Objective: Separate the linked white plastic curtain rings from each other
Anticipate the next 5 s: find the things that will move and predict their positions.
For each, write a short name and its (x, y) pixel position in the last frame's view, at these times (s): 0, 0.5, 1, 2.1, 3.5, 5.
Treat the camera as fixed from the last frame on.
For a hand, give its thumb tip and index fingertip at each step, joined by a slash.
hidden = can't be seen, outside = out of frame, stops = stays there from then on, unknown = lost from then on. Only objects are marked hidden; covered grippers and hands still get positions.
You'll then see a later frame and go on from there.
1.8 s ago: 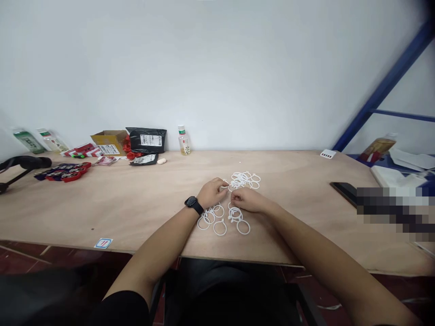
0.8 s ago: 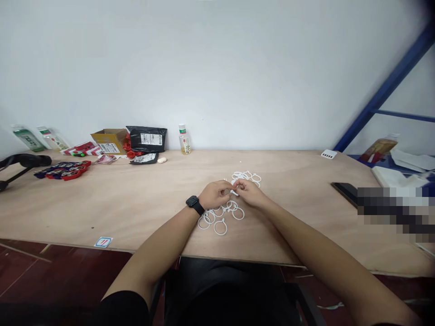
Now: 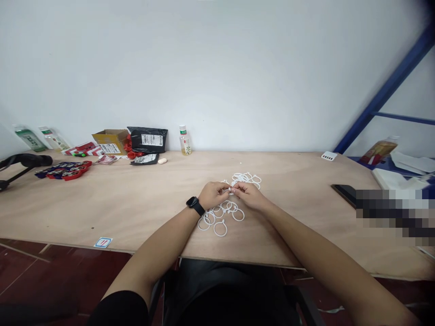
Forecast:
white plastic curtain ring: (239, 215) (239, 215) (239, 215) (239, 215) (239, 215) (236, 205)
white plastic curtain ring: (232, 207) (232, 207) (232, 207) (232, 207) (232, 207) (229, 195)
left hand: (228, 191)/(233, 191) (227, 191)/(231, 194) (224, 189)/(231, 191) (226, 186)/(230, 185) (221, 183)/(224, 178) (226, 201)/(228, 200)
right hand: (232, 189)/(233, 194) (230, 191)/(232, 195) (229, 192)/(232, 196) (232, 193)/(231, 198) (236, 195)/(232, 194) (233, 198)/(230, 200)

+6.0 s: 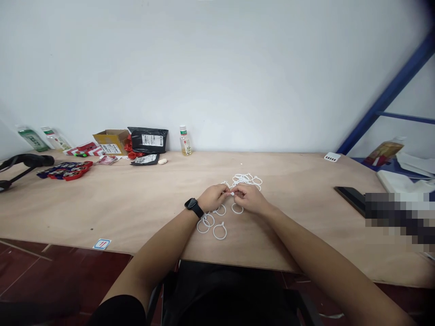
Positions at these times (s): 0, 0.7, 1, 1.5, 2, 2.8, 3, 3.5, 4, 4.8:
white plastic curtain ring: (237, 208) (237, 208) (236, 206) (232, 197) (235, 199) hidden hidden hidden hidden hidden
white plastic curtain ring: (220, 210) (220, 210) (220, 210) (220, 210) (220, 210) (224, 204) (226, 204) (227, 199) stops
left hand: (230, 193)/(230, 195) (231, 195)/(231, 193) (233, 204)/(231, 202) (229, 194)/(230, 194) (234, 196)/(233, 197) (223, 202)/(220, 204) (223, 198)/(220, 202) (223, 194)/(220, 200) stops
right hand: (237, 196)/(232, 195) (241, 186)/(239, 186) (238, 190)/(238, 189) (235, 193)/(233, 194) (238, 193)/(235, 197) (235, 201)/(227, 201) (229, 205)/(224, 203) (229, 201)/(227, 203) (232, 203)/(231, 205) (234, 200)/(225, 200)

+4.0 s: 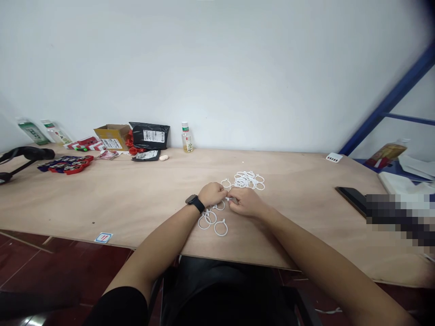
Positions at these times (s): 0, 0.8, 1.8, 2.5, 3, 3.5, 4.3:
left hand: (225, 191)/(222, 198) (223, 190)/(221, 195) (225, 194)/(219, 198) (224, 192)/(222, 197) (218, 194)/(217, 195) (227, 186)/(228, 184) (234, 186)/(230, 188)
right hand: (233, 201)/(232, 203) (235, 198)/(226, 197) (226, 201)/(221, 197) (235, 197)/(232, 201) (238, 187)/(233, 186) (234, 187)/(231, 192) (239, 189)/(234, 192)

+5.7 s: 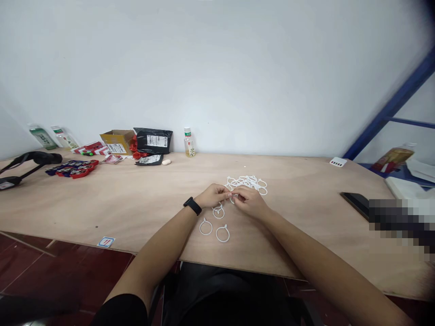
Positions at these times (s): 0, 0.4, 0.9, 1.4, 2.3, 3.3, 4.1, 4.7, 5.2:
white plastic curtain ring: (223, 235) (223, 235) (223, 235) (223, 235) (223, 235) (223, 235) (232, 204) (232, 202) (234, 197)
white plastic curtain ring: (219, 213) (218, 212) (223, 209) (221, 208) (218, 206) (231, 192) hidden hidden hidden
left hand: (235, 194)/(229, 199) (234, 193)/(232, 191) (224, 205)/(223, 205) (232, 198)/(231, 196) (223, 189)/(224, 187) (230, 195)/(229, 191) (234, 211)/(229, 211) (235, 201)/(227, 204) (229, 199)/(227, 195)
right hand: (235, 196)/(229, 196) (239, 191)/(235, 195) (245, 187)/(242, 185) (235, 196)/(228, 195) (242, 188)/(236, 182) (240, 191)/(231, 188) (234, 202)/(232, 203) (233, 197)/(228, 194) (238, 193)/(230, 190)

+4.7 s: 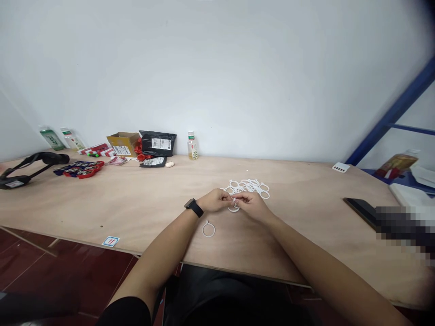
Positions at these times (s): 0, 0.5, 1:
white plastic curtain ring: (234, 206) (236, 200) (244, 209)
white plastic curtain ring: (209, 229) (209, 229) (216, 220)
left hand: (237, 205)/(229, 207) (232, 202)/(229, 198) (222, 224)/(219, 217)
right hand: (235, 201)/(230, 198) (240, 196)/(232, 193) (244, 190)/(239, 188)

